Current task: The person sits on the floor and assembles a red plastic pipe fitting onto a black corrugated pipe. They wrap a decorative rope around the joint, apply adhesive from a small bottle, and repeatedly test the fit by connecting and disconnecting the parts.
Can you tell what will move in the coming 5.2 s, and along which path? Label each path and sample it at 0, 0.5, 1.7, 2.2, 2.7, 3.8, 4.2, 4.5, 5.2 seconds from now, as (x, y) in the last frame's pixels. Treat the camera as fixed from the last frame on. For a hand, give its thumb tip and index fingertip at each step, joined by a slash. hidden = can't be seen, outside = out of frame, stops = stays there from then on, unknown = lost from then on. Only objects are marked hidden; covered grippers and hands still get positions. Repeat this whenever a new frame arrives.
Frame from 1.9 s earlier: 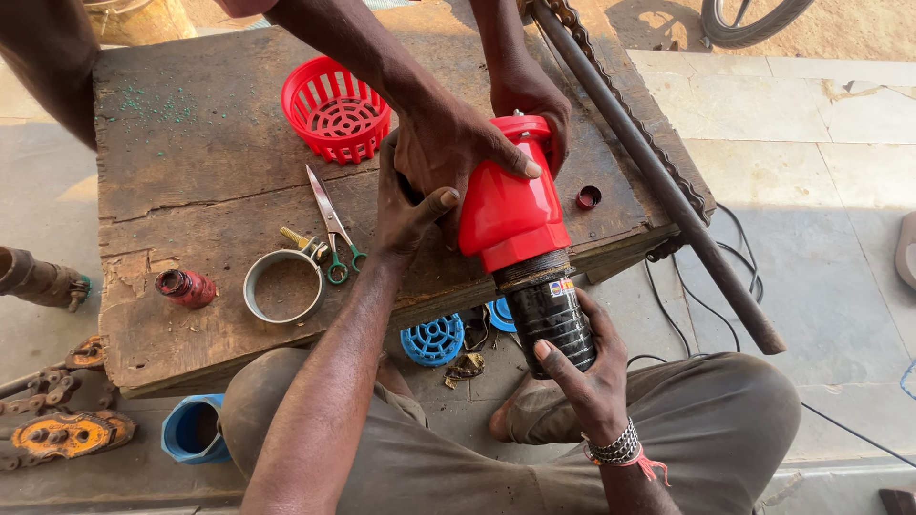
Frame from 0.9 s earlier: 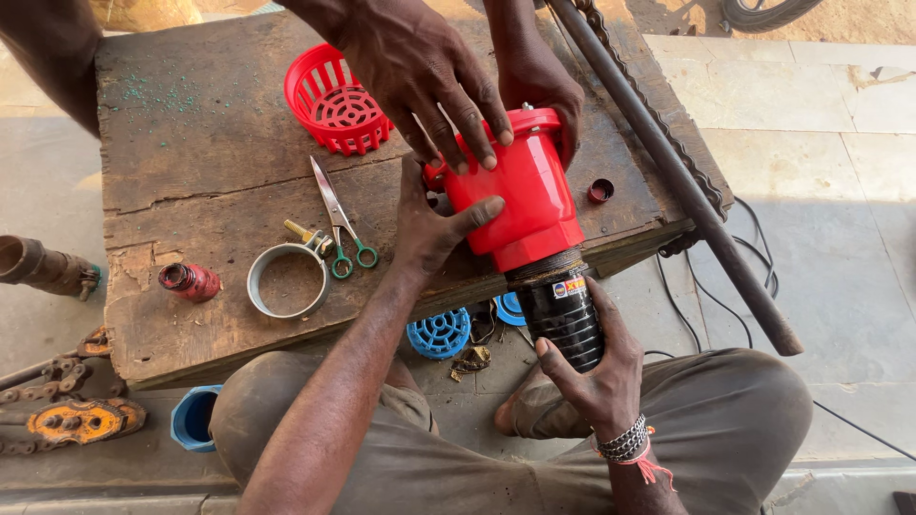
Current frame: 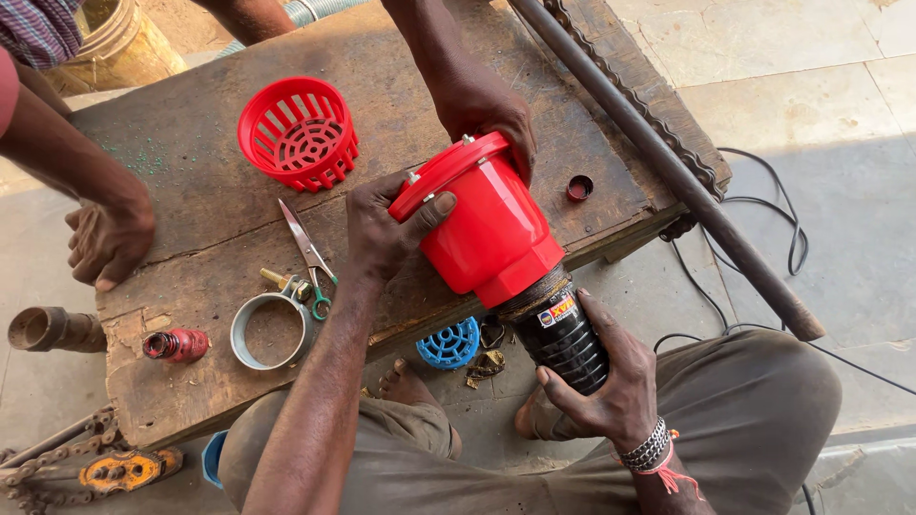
left hand: (450, 201)/(435, 202) (456, 192)/(435, 185) (464, 190)/(438, 175) (463, 192)/(437, 178) (463, 196)/(436, 181) (465, 186)/(437, 185) (458, 192)/(432, 182) (460, 191)/(434, 175) (500, 321)/(492, 302)
right hand: (547, 373)/(582, 292) (545, 376)/(577, 294) (546, 363)/(578, 289) (549, 365)/(579, 285) (562, 369)/(578, 285) (532, 357)/(591, 325) (574, 349)/(582, 302) (599, 325)/(559, 309) (548, 371)/(593, 308)

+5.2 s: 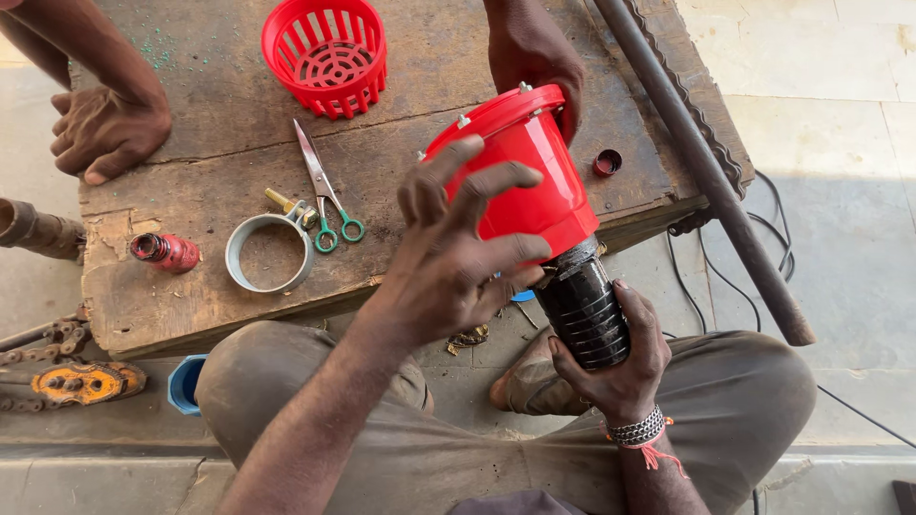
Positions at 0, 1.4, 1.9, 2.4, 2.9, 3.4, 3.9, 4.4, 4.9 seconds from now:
red plastic pipe fitting: (524, 175) (518, 176) (520, 179) (528, 177) (532, 181) (530, 177) (543, 167) (542, 163) (521, 164)
black corrugated pipe: (582, 308) (582, 308) (584, 313) (585, 310) (587, 307) (591, 293) (597, 290) (607, 279) (586, 287)
left hand: (535, 278)/(534, 256) (493, 278)/(510, 282) (515, 327)/(509, 293) (505, 257)/(505, 222) (524, 140)/(496, 121) (515, 135)/(493, 120) (535, 121)/(503, 104) (552, 133)/(527, 89) (547, 103)/(526, 55)
right hand: (556, 341)/(619, 286) (557, 342)/(623, 287) (556, 347)/(624, 292) (559, 349)/(629, 292) (561, 338)/(626, 273) (580, 336)/(606, 275) (584, 326)/(592, 262) (594, 315)/(603, 256) (626, 295)/(562, 273)

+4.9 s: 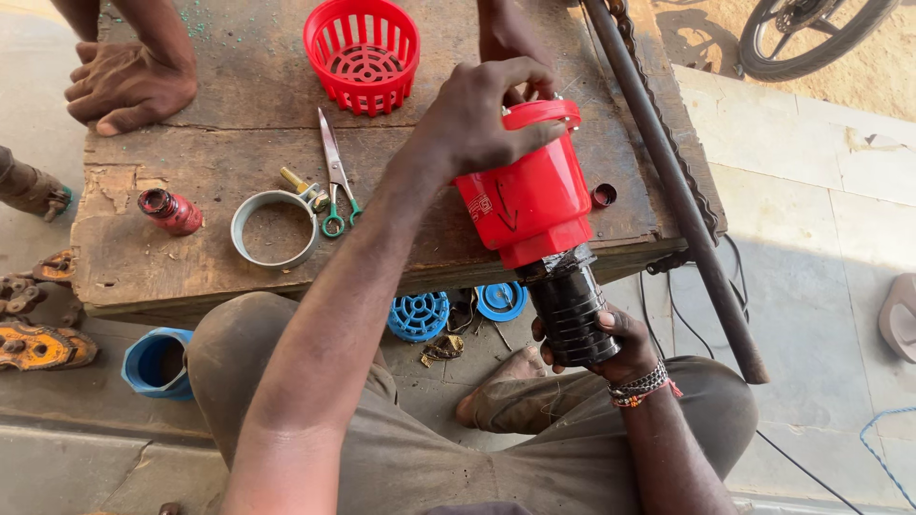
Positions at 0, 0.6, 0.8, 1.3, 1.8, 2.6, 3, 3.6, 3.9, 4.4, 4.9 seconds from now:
red plastic pipe fitting: (527, 186) (539, 186) (539, 189) (555, 190) (535, 188) (547, 194) (556, 184) (571, 172) stops
black corrugated pipe: (570, 308) (569, 308) (566, 308) (580, 310) (568, 311) (586, 324) stops
left hand: (565, 131)/(551, 90) (582, 130)/(562, 100) (585, 133)/(564, 102) (596, 136)/(574, 83) (567, 127)/(540, 108) (602, 124)/(552, 101) (586, 136)/(559, 97) (555, 290)/(551, 292) (552, 290)/(549, 294) (547, 292)/(547, 296) (592, 358)/(579, 289)
right hand: (607, 316)/(547, 294) (588, 325)/(554, 293) (569, 332)/(564, 288) (575, 332)/(581, 285) (603, 322)/(540, 303) (579, 358)/(588, 293) (602, 361)/(585, 291) (605, 357)/(581, 292) (605, 360)/(583, 293) (615, 364)/(570, 310) (621, 358)/(571, 311)

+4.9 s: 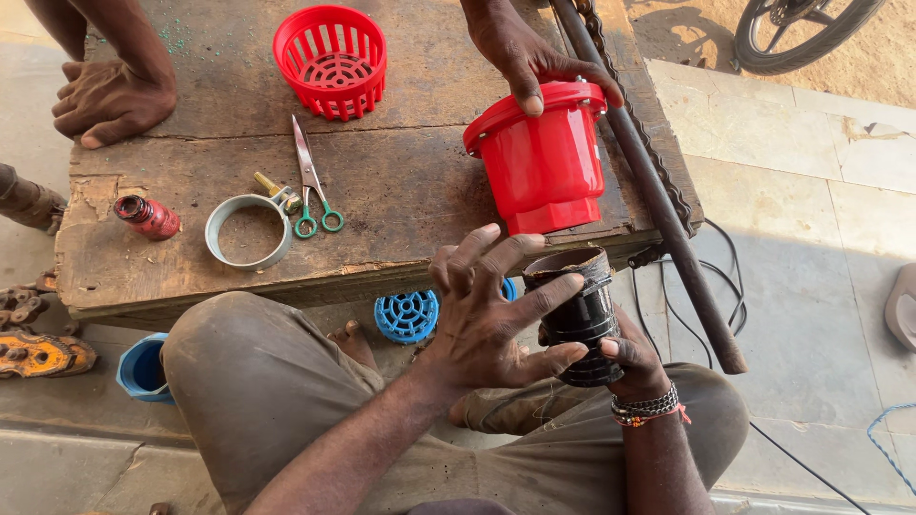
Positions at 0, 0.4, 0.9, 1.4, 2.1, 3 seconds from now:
black corrugated pipe: (577, 318) (552, 326) (519, 311) (511, 301) (504, 296) (498, 297)
left hand: (575, 344)/(558, 276) (546, 355)/(532, 294) (553, 339)/(517, 280) (549, 326)/(490, 277) (544, 326)/(491, 281) (541, 323)/(486, 275)
right hand: (609, 344)/(561, 300) (595, 354)/(540, 313) (555, 335)/(587, 296) (553, 314)/(570, 306) (519, 354)/(548, 297) (493, 382)/(523, 289)

